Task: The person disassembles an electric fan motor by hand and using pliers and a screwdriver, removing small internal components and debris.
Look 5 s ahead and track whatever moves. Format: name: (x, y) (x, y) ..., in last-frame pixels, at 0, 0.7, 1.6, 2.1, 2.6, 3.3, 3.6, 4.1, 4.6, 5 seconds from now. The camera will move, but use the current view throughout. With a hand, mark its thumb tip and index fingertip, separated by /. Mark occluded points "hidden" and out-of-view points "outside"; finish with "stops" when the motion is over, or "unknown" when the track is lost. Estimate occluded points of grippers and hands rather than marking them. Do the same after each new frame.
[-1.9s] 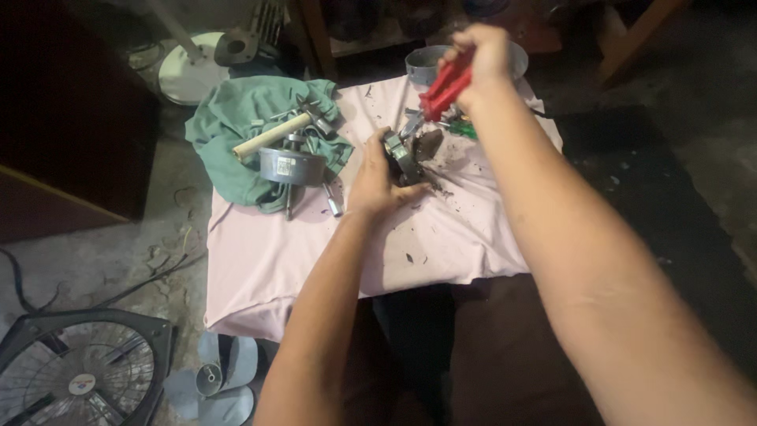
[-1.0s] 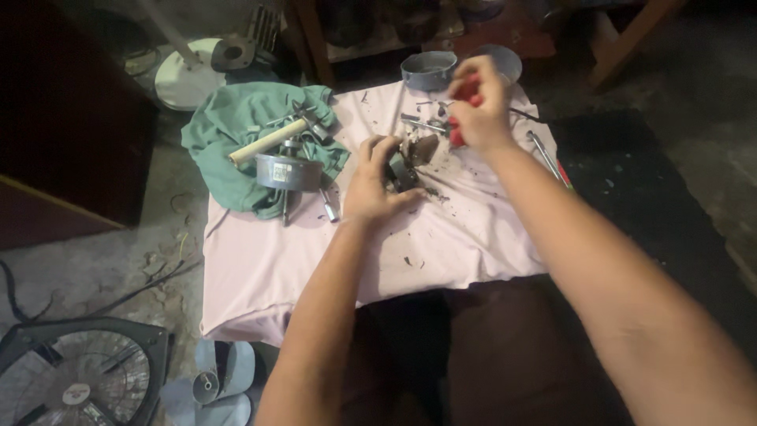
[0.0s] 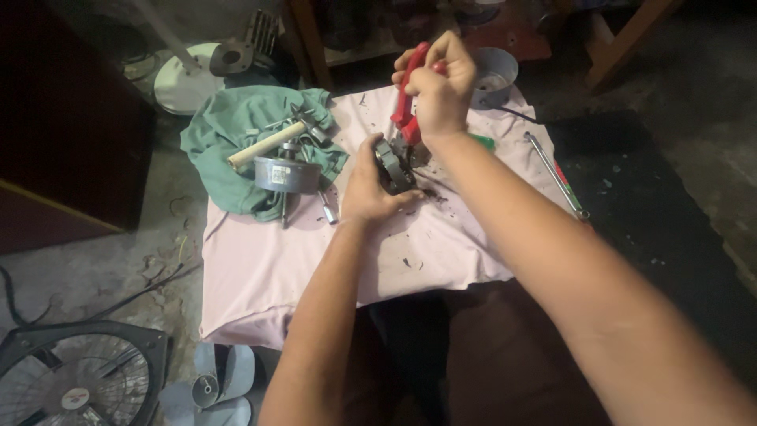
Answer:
red-handled pliers: (408, 106) (398, 97) (369, 98) (379, 85) (391, 96) (384, 98) (384, 96) (364, 78) (374, 79) (385, 108)
right hand: (417, 82)/(431, 70) (409, 66)/(399, 21) (375, 125)/(347, 51) (361, 90)/(363, 47) (375, 58)/(370, 19) (371, 82)/(374, 15) (371, 83)/(370, 36) (332, 86)/(347, 76) (341, 81)/(356, 74) (371, 85)/(372, 47)

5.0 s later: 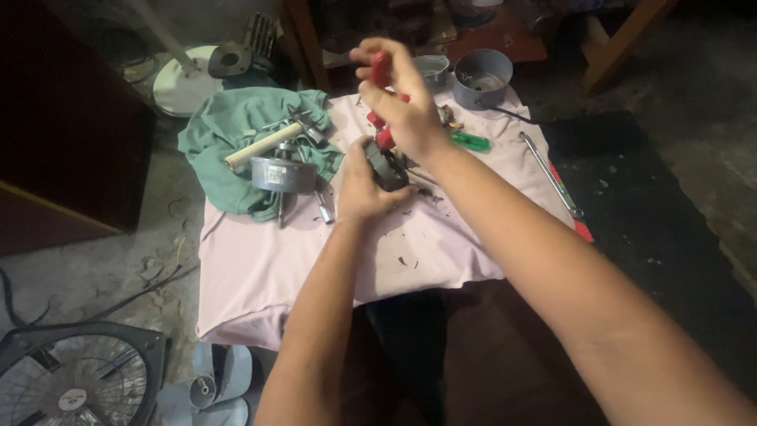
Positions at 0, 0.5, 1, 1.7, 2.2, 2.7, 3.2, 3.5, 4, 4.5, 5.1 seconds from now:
red-handled pliers: (382, 109) (462, 128) (451, 142) (439, 153) (429, 153) (420, 160) (422, 158) (424, 157) (427, 160) (418, 168) (421, 155)
right hand: (367, 87)/(369, 49) (499, 95)/(503, 95) (463, 156)/(474, 134) (443, 168)/(439, 163) (431, 164)/(429, 169) (426, 170)/(417, 174) (429, 171)/(417, 173) (429, 170)/(421, 157) (424, 186)/(433, 188) (428, 201)/(436, 182) (432, 183)/(442, 172)

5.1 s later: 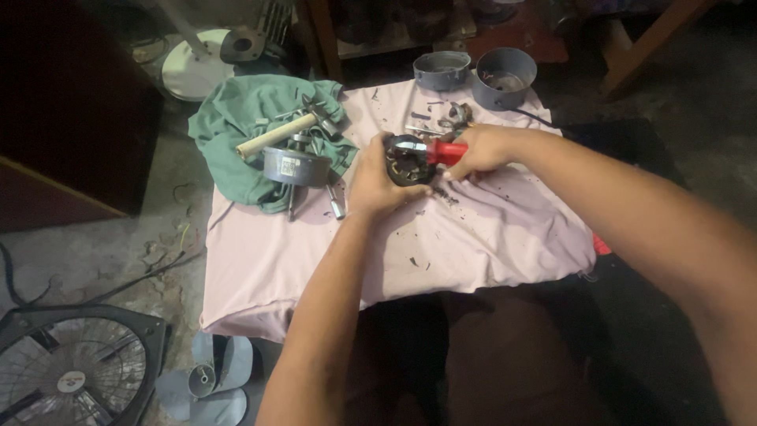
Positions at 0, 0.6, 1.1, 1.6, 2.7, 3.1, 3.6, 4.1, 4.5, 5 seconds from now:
left hand: (427, 194)/(391, 137) (432, 181)/(400, 144) (432, 184)/(402, 135) (434, 177)/(405, 144) (428, 180)/(401, 144) (428, 181)/(402, 143) (431, 178)/(402, 145) (422, 179)/(399, 145) (429, 181)/(398, 145) (428, 182)/(403, 147)
right hand: (450, 181)/(460, 170) (448, 185)/(454, 174) (453, 200)/(458, 180) (455, 180)/(452, 154) (448, 190)/(454, 172) (450, 193)/(458, 178) (452, 178)/(444, 164) (453, 177)/(451, 165) (441, 186)/(433, 159) (442, 193)/(455, 179)

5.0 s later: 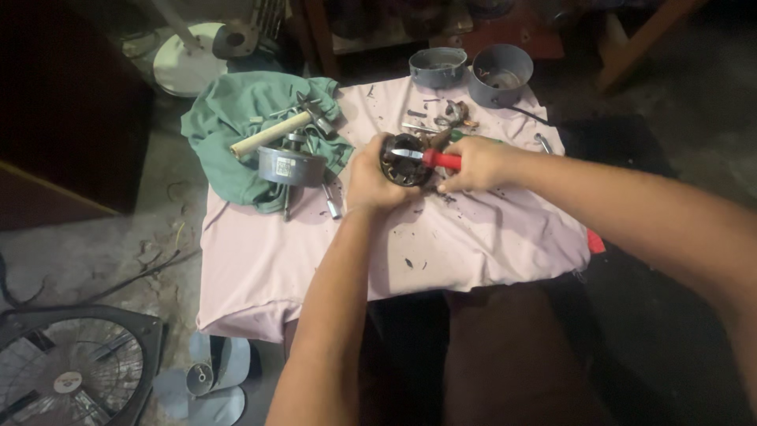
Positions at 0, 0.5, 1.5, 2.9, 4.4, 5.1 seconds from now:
red-handled pliers: (435, 159) (437, 157) (439, 156) (446, 161) (455, 159) (450, 155)
right hand: (444, 193)/(456, 178) (458, 180)/(453, 164) (460, 176)/(451, 157) (463, 184)/(463, 165) (477, 179)/(470, 166) (477, 184)/(455, 169)

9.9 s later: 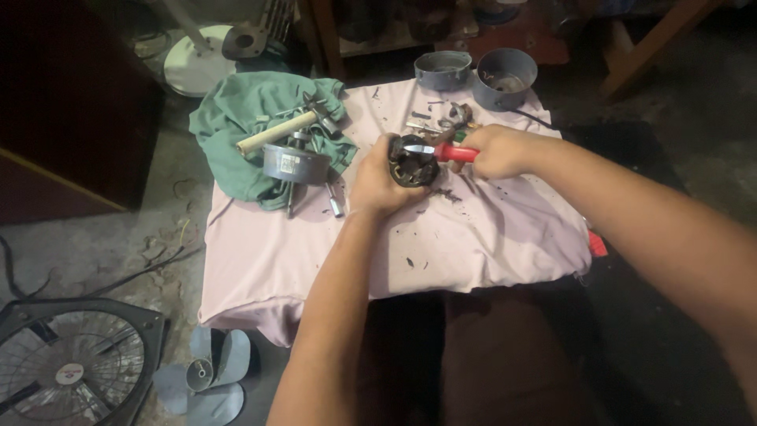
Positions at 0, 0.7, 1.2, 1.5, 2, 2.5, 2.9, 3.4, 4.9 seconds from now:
right hand: (482, 169)/(458, 172) (465, 170)/(455, 149) (446, 186)/(469, 165) (447, 192)/(460, 169) (464, 172)/(459, 149) (479, 174)/(459, 176) (479, 169)/(462, 168) (477, 171)/(462, 172) (450, 189)/(461, 163)

